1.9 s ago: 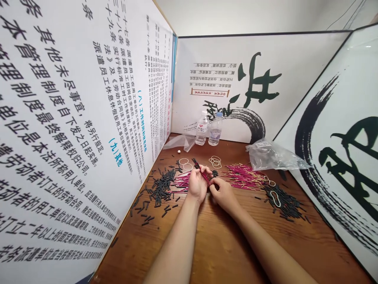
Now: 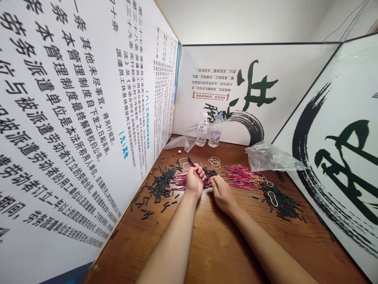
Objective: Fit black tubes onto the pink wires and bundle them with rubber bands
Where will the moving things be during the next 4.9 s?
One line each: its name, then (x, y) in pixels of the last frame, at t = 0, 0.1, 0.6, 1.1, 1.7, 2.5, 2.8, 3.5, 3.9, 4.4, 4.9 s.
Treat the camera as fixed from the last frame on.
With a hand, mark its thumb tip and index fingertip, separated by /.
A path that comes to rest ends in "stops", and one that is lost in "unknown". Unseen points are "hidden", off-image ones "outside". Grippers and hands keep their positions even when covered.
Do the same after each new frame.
bunch of pink wires with black tubes: (197, 170) (198, 169) (203, 169) (208, 170) (212, 172) (211, 173) (211, 173) (210, 173) (208, 171) (210, 171) (207, 170)
left hand: (198, 167)/(197, 168) (202, 167)/(201, 167) (207, 165)/(211, 168) (214, 167)/(214, 175) (219, 178)/(213, 177) (220, 178)/(213, 178) (220, 178)/(214, 177) (219, 177)/(213, 177) (215, 174)/(210, 175) (218, 176)/(213, 176) (213, 174)/(210, 175)
right hand: (211, 181)/(208, 186) (211, 180)/(208, 185) (222, 176)/(217, 174) (224, 175)/(222, 175) (226, 173)/(223, 172) (226, 173)/(223, 172) (222, 174)/(222, 171) (218, 175)/(220, 171) (219, 176)/(219, 173) (217, 176)/(217, 176) (228, 175)/(227, 180)

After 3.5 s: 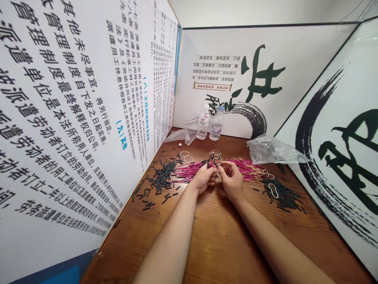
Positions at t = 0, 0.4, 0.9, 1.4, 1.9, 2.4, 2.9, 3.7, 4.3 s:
bunch of pink wires with black tubes: (211, 165) (209, 163) (212, 164) (208, 162) (210, 163) (200, 161) (205, 161) (211, 163) (213, 164)
left hand: (220, 169)/(214, 169) (216, 166)/(211, 167) (219, 168)/(214, 168) (214, 166)/(211, 167) (213, 167)/(214, 166) (203, 161)/(201, 160) (207, 163)/(208, 164) (213, 167)/(215, 170) (215, 167)/(214, 172)
right hand: (219, 167)/(221, 163) (220, 168)/(221, 165) (218, 168)/(218, 168) (229, 167)/(228, 172) (218, 169)/(218, 170) (212, 182)/(210, 184) (212, 179)/(210, 181) (218, 172)/(213, 168) (219, 171)/(215, 162)

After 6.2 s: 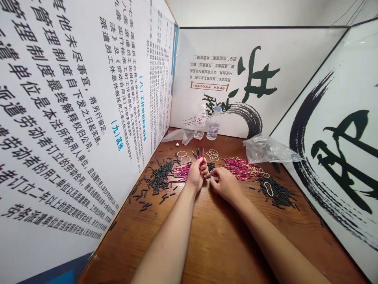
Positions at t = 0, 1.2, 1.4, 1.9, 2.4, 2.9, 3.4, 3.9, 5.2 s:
small black tube: hidden hidden hidden hidden (273, 184) (273, 182) (233, 154) (205, 151) (203, 152)
right hand: (212, 177)/(213, 177) (283, 189)/(283, 190) (283, 189)/(283, 190) (279, 184)/(280, 183) (274, 185)/(276, 187) (276, 184)/(275, 186) (235, 155)/(233, 157) (206, 150)/(207, 151) (205, 155)/(205, 152)

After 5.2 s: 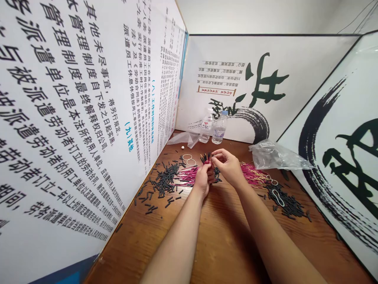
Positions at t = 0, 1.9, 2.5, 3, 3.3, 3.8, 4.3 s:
small black tube: hidden hidden hidden (286, 198) (286, 198) (254, 183) (222, 157)
left hand: (213, 164)/(210, 169) (214, 165)/(213, 169) (214, 166)/(213, 169) (214, 166)/(213, 169) (215, 166)/(214, 169) (220, 168)/(213, 170) (221, 166)/(215, 169)
right hand: (213, 159)/(212, 156) (290, 190)/(288, 192) (286, 203)/(285, 202) (290, 201)/(286, 197) (290, 199)/(284, 198) (258, 185)/(253, 183) (225, 157)/(225, 156)

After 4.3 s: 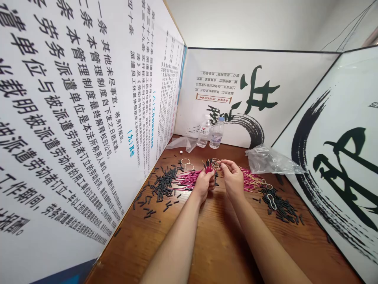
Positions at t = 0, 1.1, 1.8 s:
right hand: (221, 163)/(221, 162) (215, 166)/(219, 164) (216, 171)/(219, 167)

